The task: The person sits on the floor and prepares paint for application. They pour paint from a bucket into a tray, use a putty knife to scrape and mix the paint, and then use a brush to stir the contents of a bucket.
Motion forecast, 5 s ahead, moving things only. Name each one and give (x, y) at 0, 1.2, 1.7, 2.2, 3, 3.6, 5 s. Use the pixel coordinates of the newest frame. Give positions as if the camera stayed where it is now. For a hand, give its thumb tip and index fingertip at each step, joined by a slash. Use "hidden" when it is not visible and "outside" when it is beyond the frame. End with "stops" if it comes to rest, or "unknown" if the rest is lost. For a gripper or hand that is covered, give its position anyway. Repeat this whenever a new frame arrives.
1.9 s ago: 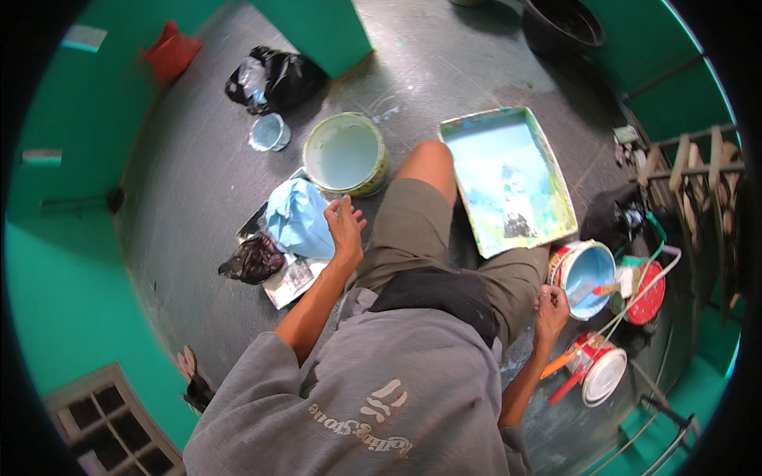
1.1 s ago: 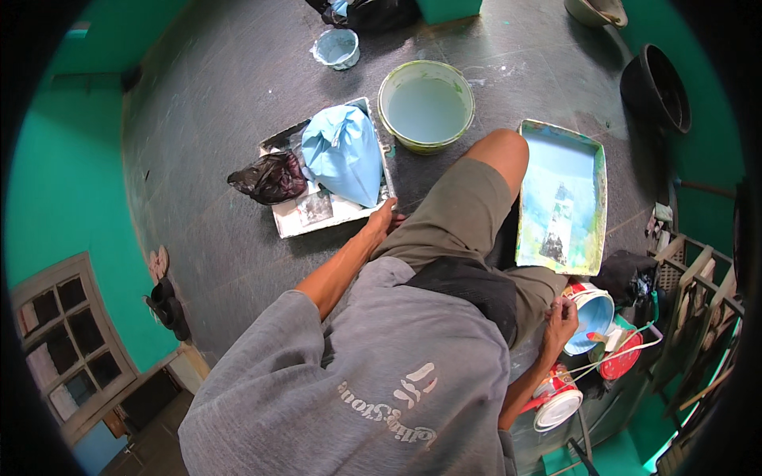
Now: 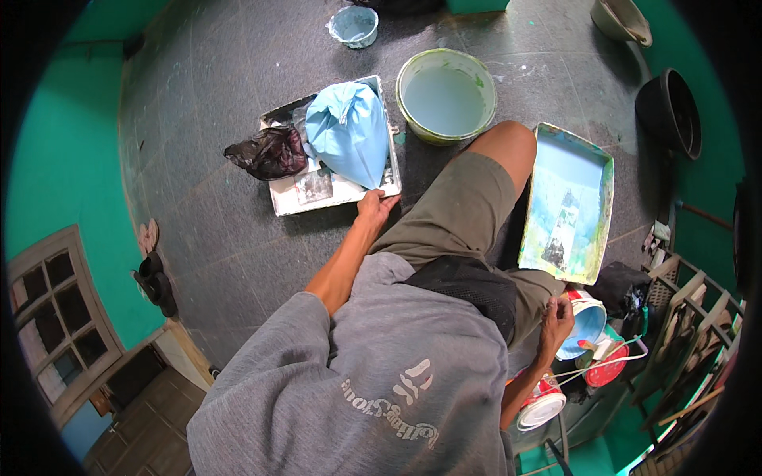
white tray holding blue and dark plastic bags: (330, 152) (321, 136) (358, 134) stops
yellow-green bucket: (446, 96) (446, 96) (470, 127) (461, 121) (458, 99) stops
paint tray with light blue paint: (568, 203) (568, 203) (568, 203) (568, 203) (568, 203) (568, 203) (556, 223)
left hand: (380, 192)/(381, 188) (355, 157)/(357, 156) (414, 139)/(426, 150) (412, 117)/(417, 128) (437, 118)/(446, 144) (454, 126)/(457, 141) (507, 217)/(505, 220)
right hand: (554, 297)/(551, 303) (544, 298)/(544, 303) (537, 292)/(538, 294) (535, 298)/(534, 301) (531, 326)/(528, 329) (546, 342)/(544, 344) (575, 362)/(573, 364)

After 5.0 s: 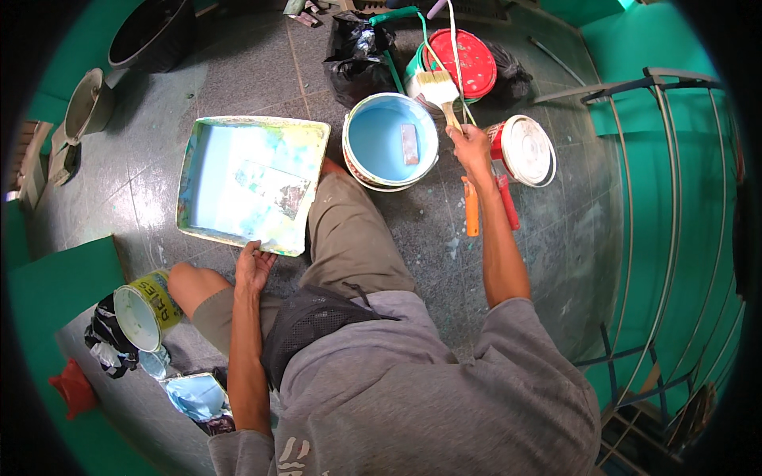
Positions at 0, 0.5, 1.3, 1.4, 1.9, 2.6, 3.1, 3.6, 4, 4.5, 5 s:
wide paintbrush: (442, 95) (437, 142) (394, 139) (385, 138) (380, 137) (380, 138) (382, 137) (390, 136) (393, 139) (409, 141) (408, 145)
small gray rectangular scraper: (410, 144) (410, 144) (410, 144) (365, 144) (358, 136) (359, 134) (362, 133) (364, 124) (362, 121) (372, 85) (448, 60)
left hand: (257, 240)/(262, 240) (258, 240)/(260, 242) (258, 241)/(261, 243) (257, 241)/(261, 244) (252, 244)/(254, 250) (283, 214)/(277, 210) (316, 181)/(307, 178) (359, 148)/(339, 139) (361, 140)/(346, 138) (364, 95)/(348, 98) (440, 62)/(425, 66)
right hand: (450, 129)/(454, 130) (461, 161)/(463, 147) (418, 143)/(415, 139) (413, 140)/(408, 136) (411, 143)/(405, 140) (405, 141)/(399, 139) (412, 143)/(404, 140) (422, 150)/(413, 144) (425, 157)/(415, 150) (428, 171)/(426, 160) (424, 182)/(419, 171)

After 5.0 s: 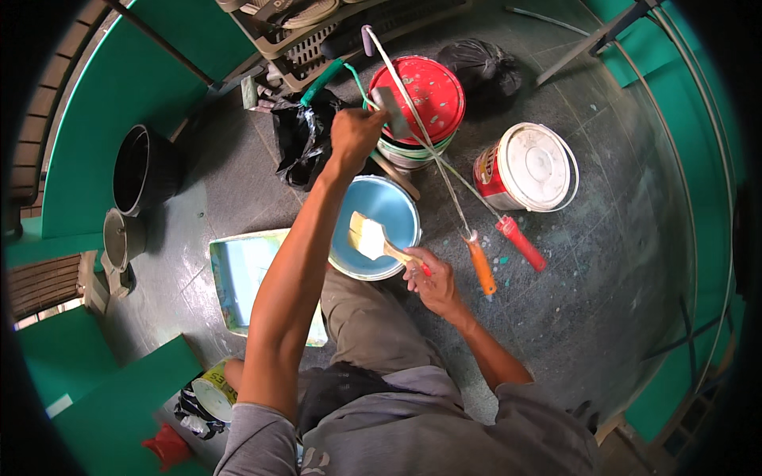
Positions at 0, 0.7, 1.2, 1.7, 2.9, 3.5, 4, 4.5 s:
paint tray with light blue paint: (252, 283) (252, 283) (273, 291) (273, 288) (270, 281) (260, 279) (259, 279) (266, 278)
wide paintbrush: (375, 240) (392, 224) (419, 221) (444, 231) (423, 234) stops
small gray rectangular scraper: (392, 113) (417, 106) stops
left hand: (389, 116)/(379, 125) (255, 333)/(253, 338) (278, 329)/(292, 322) (278, 326)/(294, 318) (277, 320)/(295, 304) (272, 318)/(294, 304) (271, 320)/(293, 306) (285, 316)/(298, 306)
right hand: (414, 263)/(408, 250) (429, 259)/(426, 243) (462, 240)/(455, 228) (491, 243)/(484, 234) (457, 264)/(449, 246) stops

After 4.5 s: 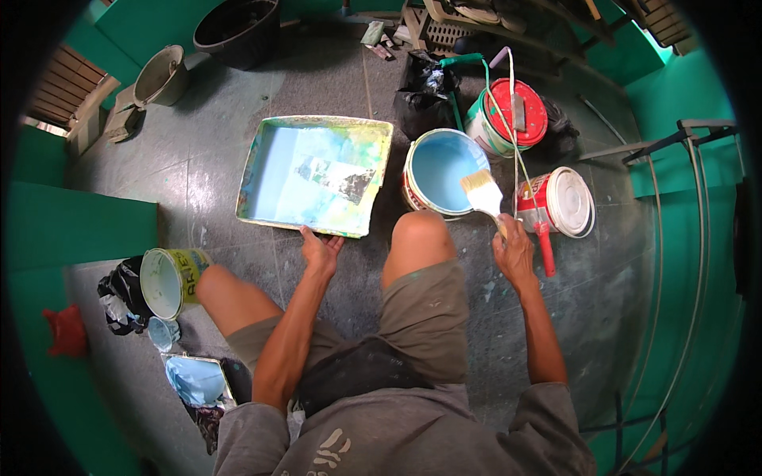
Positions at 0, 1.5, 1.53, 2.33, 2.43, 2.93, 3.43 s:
wide paintbrush: (486, 198) (477, 200) (476, 200) (507, 212) (512, 203) (471, 204) (500, 218)
left hand: (305, 224)/(316, 225) (407, 147)/(386, 146) stops
right hand: (501, 234)/(504, 216) (486, 232)/(476, 235) (484, 232)/(474, 235) (511, 246)/(506, 242) (510, 242)/(517, 228) (471, 247)/(483, 226) (495, 258)/(492, 250)

